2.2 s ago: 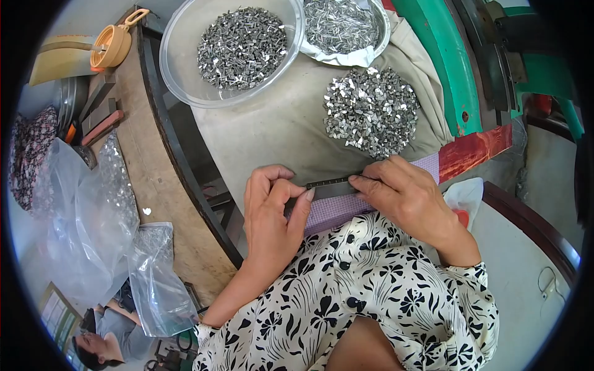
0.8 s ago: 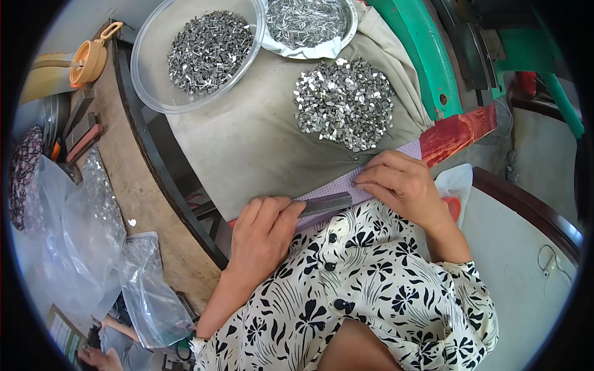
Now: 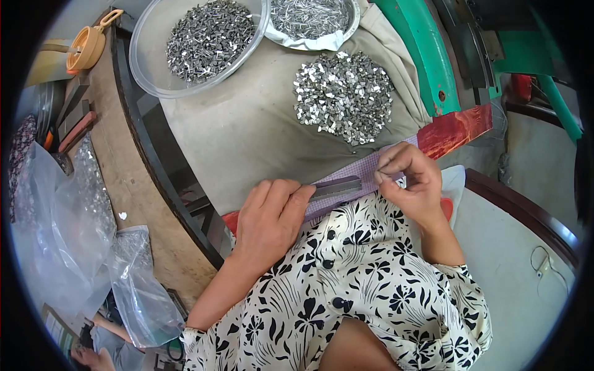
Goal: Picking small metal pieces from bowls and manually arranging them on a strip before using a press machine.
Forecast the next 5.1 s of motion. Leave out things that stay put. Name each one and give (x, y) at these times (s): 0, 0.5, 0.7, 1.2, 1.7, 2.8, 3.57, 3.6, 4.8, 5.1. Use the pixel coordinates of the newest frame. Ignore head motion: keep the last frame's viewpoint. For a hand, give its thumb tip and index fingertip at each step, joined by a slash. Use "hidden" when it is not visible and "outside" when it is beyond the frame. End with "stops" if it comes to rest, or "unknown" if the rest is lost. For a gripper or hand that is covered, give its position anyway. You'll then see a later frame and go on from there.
slotted dark metal jig strip: (332, 187) (341, 183) (341, 183) (336, 184) (331, 191) (318, 196) (338, 184) (338, 185) (321, 196) (325, 191)
flat dark metal cover strip: (334, 190) (343, 186) (342, 186) (337, 187) (332, 194) (319, 199) (339, 187) (339, 187) (323, 199) (326, 194)
left hand: (298, 207)/(308, 188) (307, 204)/(317, 184) (310, 201)/(316, 185) (311, 199)/(316, 186) (296, 212)/(303, 193) (285, 218)/(294, 198) (306, 205)/(316, 184) (306, 204)/(316, 184) (287, 216)/(294, 198) (289, 214)/(297, 194)
right hand: (375, 177)/(385, 173) (377, 176)/(378, 171) (362, 189)/(362, 182) (354, 189)/(354, 182) (362, 184)/(357, 175) (357, 177)/(354, 171) (367, 182)/(366, 173) (364, 185)/(363, 175) (353, 176)/(352, 168) (358, 190)/(356, 183)

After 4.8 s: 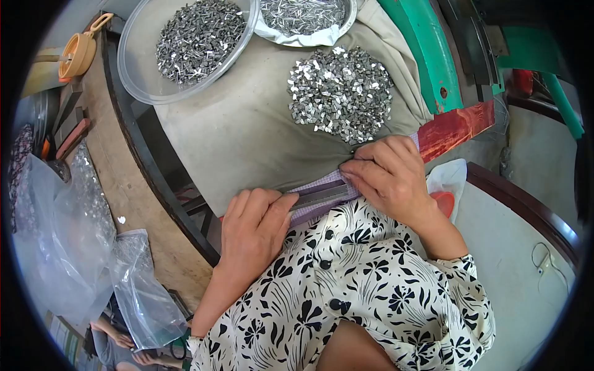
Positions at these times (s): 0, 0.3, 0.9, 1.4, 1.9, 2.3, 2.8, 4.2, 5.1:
slotted dark metal jig strip: (318, 196) (322, 191) (323, 190) (323, 191) (318, 195) (322, 194) (324, 192) (504, 105) (471, 66)
flat dark metal cover strip: (320, 198) (323, 194) (325, 193) (324, 193) (320, 198) (323, 196) (325, 194) (505, 105) (473, 66)
right hand: (351, 175)/(350, 167) (356, 190)/(354, 182) (353, 192)/(352, 186) (357, 198)/(356, 178) (358, 181)/(356, 172) (355, 183)/(356, 175) (354, 191)/(355, 185) (497, 134)/(511, 130) (479, 97)/(477, 85)

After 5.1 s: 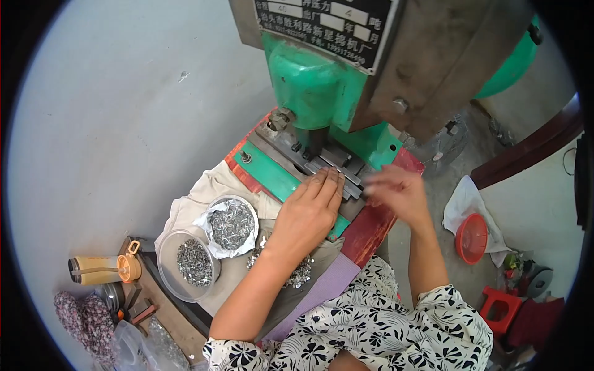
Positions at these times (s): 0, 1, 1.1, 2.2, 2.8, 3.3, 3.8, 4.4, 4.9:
slotted dark metal jig strip: (340, 183) (330, 182) (330, 181) (317, 158) (318, 162) (318, 161) (321, 163) (320, 158) (327, 180)
flat dark metal cover strip: (342, 181) (332, 180) (332, 179) (318, 156) (319, 160) (319, 159) (323, 161) (321, 156) (329, 178)
green press handwheel: (510, 67) (510, 67) (510, 67) hidden hidden hidden (518, 73) (531, 65) (523, 68)
left hand: (327, 205)/(337, 175) (333, 204)/(310, 167) (339, 205)/(307, 162) (340, 174)/(299, 140) (333, 173)/(292, 139) (334, 174)/(293, 141) (333, 177)/(294, 144) (333, 170)/(293, 138) (339, 196)/(301, 158)
right hand: (366, 192)/(364, 181) (443, 129)/(449, 114) (495, 121)/(502, 108) unknown

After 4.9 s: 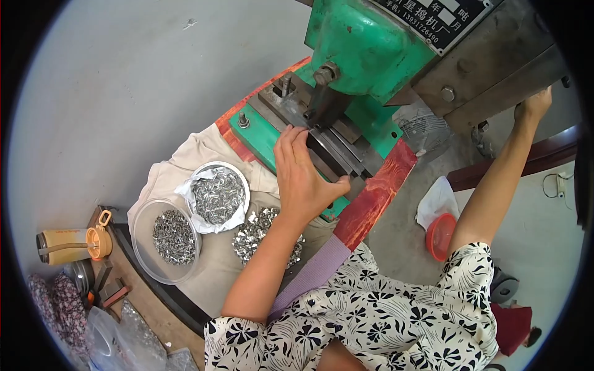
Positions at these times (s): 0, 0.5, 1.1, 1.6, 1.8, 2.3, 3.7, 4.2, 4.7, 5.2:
slotted dark metal jig strip: (328, 158) (326, 156) (324, 153) (375, 210) (314, 268) (272, 288) (267, 286) stops
flat dark metal cover strip: (329, 156) (328, 154) (326, 151) (375, 209) (310, 268) (266, 286) (293, 267) (298, 267) (324, 250) (324, 250)
green press handwheel: (499, 95) (448, 101) stops
left hand: (336, 176)/(305, 131) (338, 179)/(305, 128) (331, 176)/(303, 123) (304, 239)/(298, 204) (302, 283)/(304, 251) (252, 289)/(261, 280) (228, 278)/(256, 281) stops
right hand: (540, 61)/(532, 67) (457, 109)/(454, 107) (360, 153)/(368, 144) (382, 223)/(387, 216) (336, 274)/(338, 257) (292, 289)/(280, 280) (297, 275)/(282, 253) (304, 271)/(299, 259) (292, 281)/(285, 269) (291, 284)/(287, 272)

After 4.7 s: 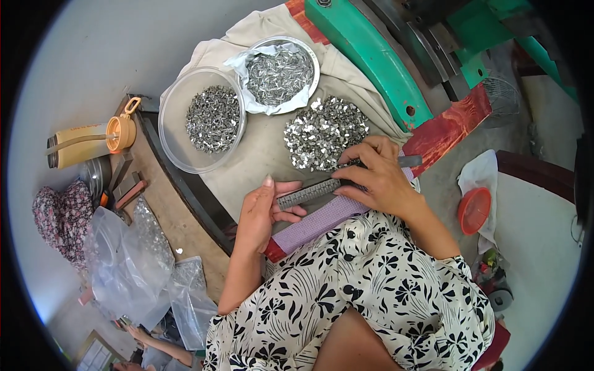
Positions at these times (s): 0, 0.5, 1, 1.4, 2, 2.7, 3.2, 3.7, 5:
slotted dark metal jig strip: (309, 193) (309, 195) (317, 213) (229, 135) (184, 120) (203, 116) (344, 207) (344, 202) (329, 203)
left hand: (266, 175)/(295, 186) (265, 174)/(296, 188) (296, 204)/(314, 205) (209, 160)/(218, 136) (170, 145)/(169, 124) (179, 128)/(180, 115) (321, 199)/(327, 202) (329, 217)/(331, 196) (298, 185)/(296, 173)
right hand: (340, 194)/(337, 177) (339, 197)/(339, 181) (350, 212)/(348, 195) (412, 308)/(419, 311) (304, 367)/outside unknown

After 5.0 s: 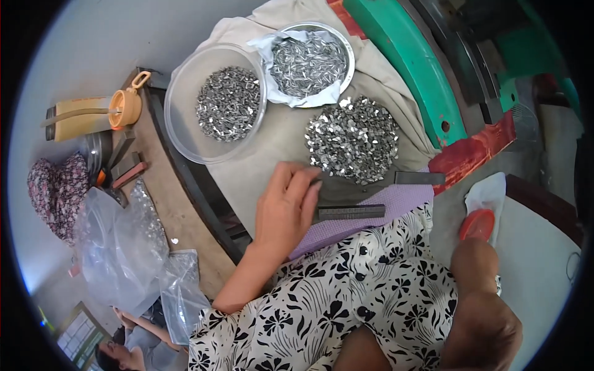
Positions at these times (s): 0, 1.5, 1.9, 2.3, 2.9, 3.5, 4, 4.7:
left hand: (316, 187)/(316, 175) (242, 256)/(250, 256) (292, 243)/(289, 236) (302, 197)/(305, 184) (311, 195)/(311, 185) (317, 192)/(315, 184) (322, 215)/(320, 209) (330, 226)/(326, 210)
right hand: outside (358, 191)/(351, 183) (343, 189)/(343, 184) (355, 192)/(351, 184) (356, 188)/(352, 181) (356, 193)/(352, 188) (351, 187)/(346, 181) (357, 205)/(353, 200)

